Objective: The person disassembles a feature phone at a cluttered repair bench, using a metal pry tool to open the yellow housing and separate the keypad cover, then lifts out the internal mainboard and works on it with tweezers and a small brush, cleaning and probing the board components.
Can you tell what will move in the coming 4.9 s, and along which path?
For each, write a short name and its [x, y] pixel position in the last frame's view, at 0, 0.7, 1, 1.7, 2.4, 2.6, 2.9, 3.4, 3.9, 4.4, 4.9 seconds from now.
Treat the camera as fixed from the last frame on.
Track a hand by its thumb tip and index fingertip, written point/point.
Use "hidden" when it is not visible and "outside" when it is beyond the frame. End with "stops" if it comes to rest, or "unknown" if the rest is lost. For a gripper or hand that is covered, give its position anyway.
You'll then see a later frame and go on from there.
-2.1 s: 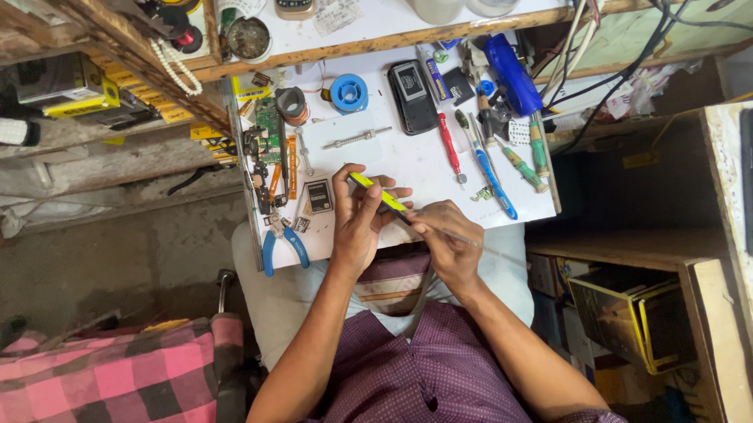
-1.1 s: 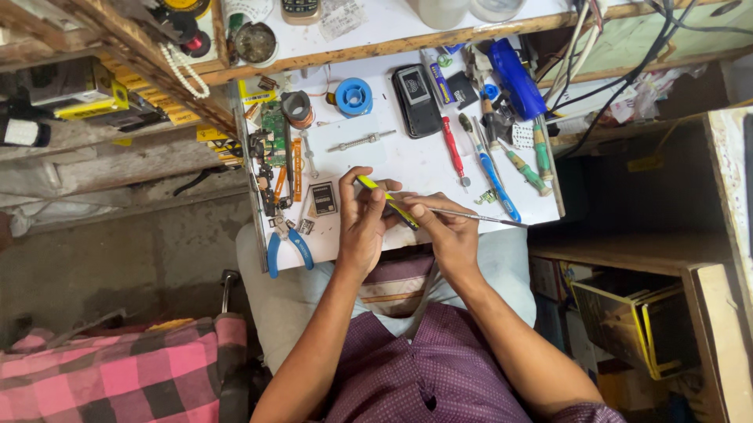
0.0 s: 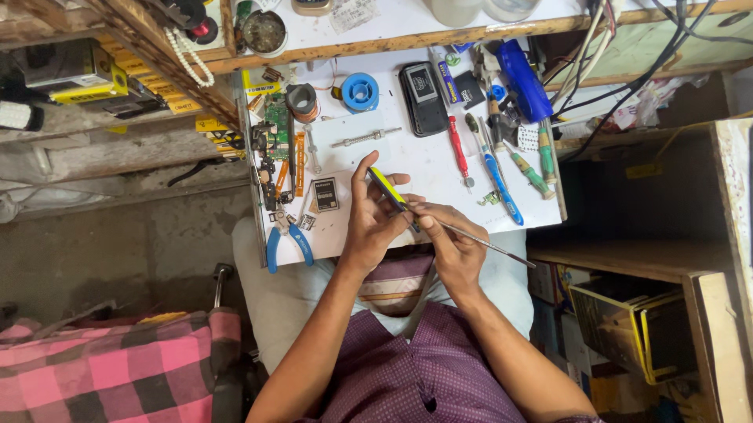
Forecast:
yellow phone housing: [389, 192] [397, 197] [398, 196] [398, 197] [396, 195] [392, 194] [390, 192] [386, 182] [388, 184] [383, 180] [406, 204]
phone body with teal mainboard: [386, 196] [393, 200] [393, 197] [393, 201] [392, 199] [389, 197] [390, 198] [381, 188] [384, 192] [382, 190] [400, 206]
long metal pry tool: [474, 239] [478, 208] [471, 214] [454, 189] [445, 192] [466, 215] [460, 215] [447, 220] [456, 224] [450, 216] [447, 168]
left hand: [412, 215]/[374, 154] [410, 217]/[380, 159] [413, 214]/[379, 155] [411, 214]/[381, 154] [410, 214]/[378, 154] [408, 211]/[377, 156] [400, 198]/[381, 156] [403, 204]/[380, 152] [404, 205]/[383, 154] [402, 202]/[386, 154] [411, 205]/[389, 155]
right hand: [426, 218]/[419, 210] [421, 203]/[414, 198] [420, 201]/[413, 194] [412, 186]/[404, 184] [409, 185]/[402, 184] [417, 195]/[408, 187] [406, 195]/[402, 187] [395, 196]/[395, 188] [401, 199]/[401, 190] [395, 191]/[393, 184] [408, 172]/[401, 173]

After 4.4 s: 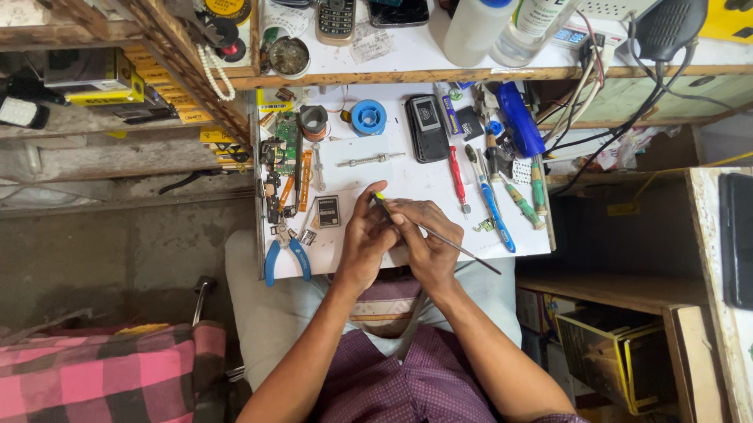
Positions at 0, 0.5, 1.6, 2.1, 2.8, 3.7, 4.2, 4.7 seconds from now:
yellow phone housing: [382, 202] [402, 228] [405, 213] [417, 191] [450, 194] [443, 223] [430, 239] [408, 238]
phone body with teal mainboard: [380, 211] [395, 229] [390, 231] [385, 234] [368, 225] [370, 222] [376, 217] [376, 217]
long metal pry tool: [446, 241] [444, 194] [461, 259] [487, 226] [522, 234] [514, 227] [482, 216] [495, 241]
left hand: [399, 225]/[386, 178] [407, 228]/[388, 178] [382, 219]/[376, 177] [373, 218]/[382, 185] [358, 210]/[376, 200] [370, 217]/[356, 184] [402, 233]/[399, 206] [397, 236]/[392, 215]
right hand: [394, 214]/[393, 206] [406, 197]/[399, 196] [426, 233]/[421, 213] [451, 183]/[446, 172] [489, 190]/[478, 182] [473, 193]/[461, 191] [438, 197]/[431, 198] [468, 204]/[459, 182]

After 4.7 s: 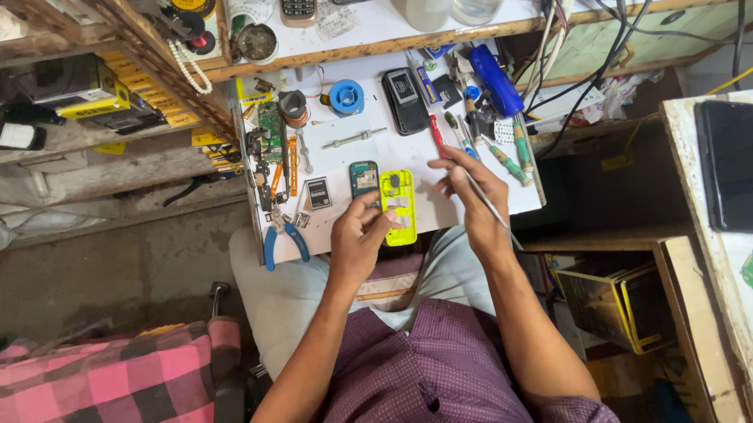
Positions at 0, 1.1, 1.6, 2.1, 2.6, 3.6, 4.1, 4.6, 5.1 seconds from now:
yellow phone housing: [398, 207] [396, 211] [428, 188] [414, 168] [409, 157] stops
phone body with teal mainboard: [366, 193] [366, 193] [366, 193] [366, 194] [368, 191] [388, 167] [383, 172] [382, 174] [379, 192]
long metal pry tool: [487, 203] [459, 246] [488, 244] [468, 237] [461, 234] [456, 210] [448, 222] [443, 228] [455, 205]
left hand: [393, 213]/[385, 194] [393, 217]/[386, 199] [349, 218]/[341, 198] [377, 217]/[345, 182] [380, 219]/[338, 169] [389, 177]/[365, 143] [386, 179]/[372, 146] [382, 178]/[371, 146] [378, 196]/[387, 180]
right hand: [456, 170]/[445, 151] [417, 234]/[417, 221] [452, 222]/[452, 212] [442, 210]/[441, 200] [434, 205]/[437, 197] [423, 194]/[422, 174] [406, 204]/[406, 182] [403, 207]/[403, 187] [421, 187]/[422, 166]

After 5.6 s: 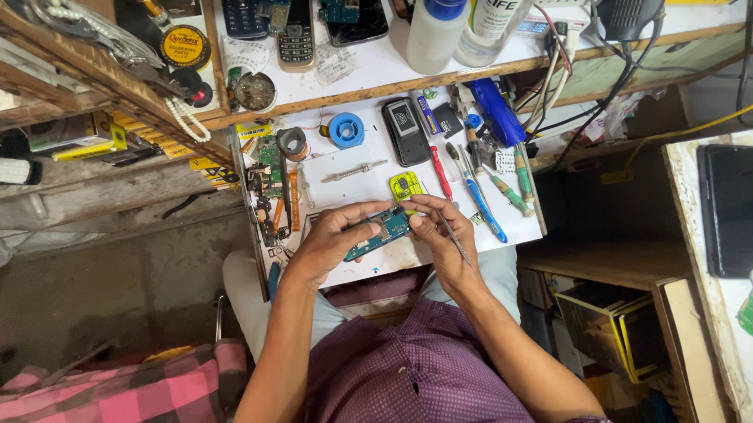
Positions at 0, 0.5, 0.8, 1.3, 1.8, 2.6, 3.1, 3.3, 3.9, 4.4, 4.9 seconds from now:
phone body with teal mainboard: [378, 233] [372, 235] [371, 235] [369, 236] [372, 224] [381, 220] [379, 223] [373, 237] [336, 239] [350, 239] [353, 233]
long metal pry tool: [452, 235] [444, 238] [443, 237] [443, 238] [443, 237] [443, 239] [443, 239] [446, 252] [469, 196] [462, 188] [468, 194]
left hand: [378, 227]/[390, 208] [371, 233]/[382, 210] [370, 232]/[379, 208] [371, 235]/[371, 206] [370, 233]/[370, 214] [372, 229]/[377, 211] [376, 229]/[378, 212] [369, 243]/[362, 228] [312, 230]/[339, 222] [325, 230]/[353, 218] [329, 224]/[343, 210]
right hand: [415, 220]/[412, 197] [407, 223]/[404, 201] [404, 224]/[401, 202] [403, 225]/[402, 203] [408, 219]/[402, 203] [407, 220]/[400, 207] [407, 221]/[401, 208] [416, 218]/[402, 201] [472, 219]/[476, 215] [474, 219]/[473, 190] [468, 216]/[467, 197]

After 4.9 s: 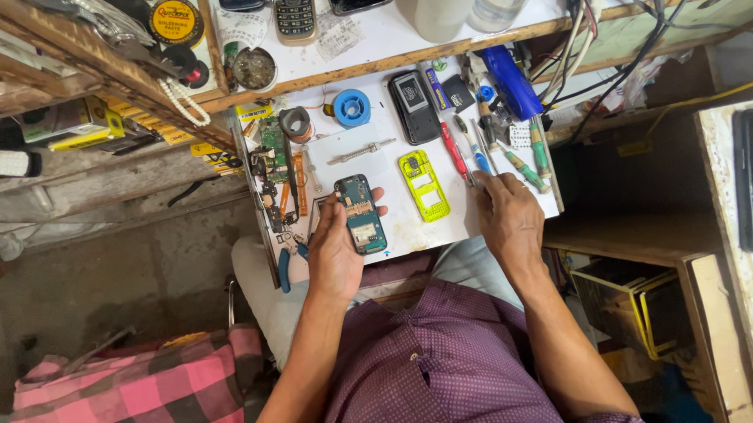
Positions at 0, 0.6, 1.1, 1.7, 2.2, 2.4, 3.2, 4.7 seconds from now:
phone body with teal mainboard: [361, 215] [360, 206] [397, 196] [445, 161] [449, 158] [446, 158] [372, 199] [388, 210]
long metal pry tool: [479, 172] [480, 172] [472, 178] [467, 192] [473, 197] [493, 198] [482, 201] [456, 189]
left hand: [337, 207]/[350, 192] [343, 199]/[354, 182] [431, 208]/[406, 179] [453, 173]/[437, 137] [462, 168]/[436, 136] [472, 167]/[442, 135] [372, 189]/[360, 177] [406, 225]/[373, 162]
right hand: [480, 194]/[479, 174] [493, 202]/[487, 165] [480, 206]/[480, 171] [465, 211]/[469, 176] [475, 210]/[476, 179] [491, 204]/[493, 173] [443, 205]/[432, 199] [439, 194]/[426, 198]

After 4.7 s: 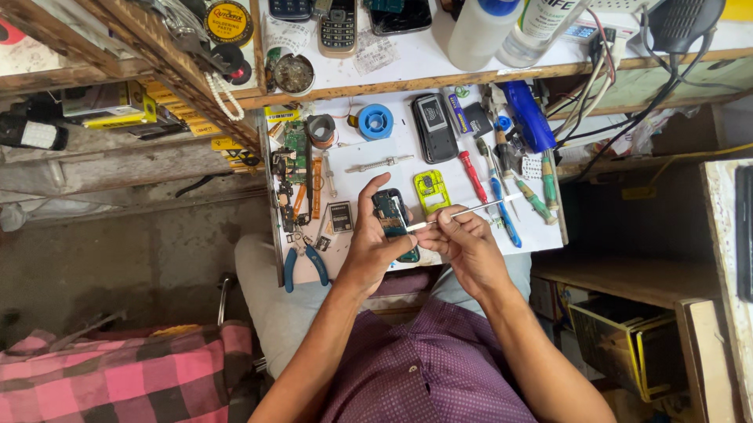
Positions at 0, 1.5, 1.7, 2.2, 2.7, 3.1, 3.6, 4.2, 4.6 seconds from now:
phone body with teal mainboard: [395, 224] [383, 213] [383, 212] [409, 225] [395, 231] [387, 228] stops
long metal pry tool: [464, 213] [488, 231] [474, 237] [490, 218] [443, 203] [484, 228] [469, 244] [463, 243] [460, 206]
left hand: [412, 241]/[386, 176] [400, 218]/[354, 171] [377, 204]/[370, 173] [380, 219]/[394, 202] [417, 242]/[391, 206] [407, 226]/[384, 203] [403, 228]/[381, 202] [404, 231]/[380, 203] [410, 238]/[390, 198]
right hand: [446, 215]/[434, 218] [466, 226]/[448, 225] [460, 226]/[444, 222] [451, 210]/[457, 202] [415, 183]/[404, 171] [440, 214]/[429, 202] [427, 225]/[416, 215] [427, 226]/[415, 219] [442, 203]/[423, 212]

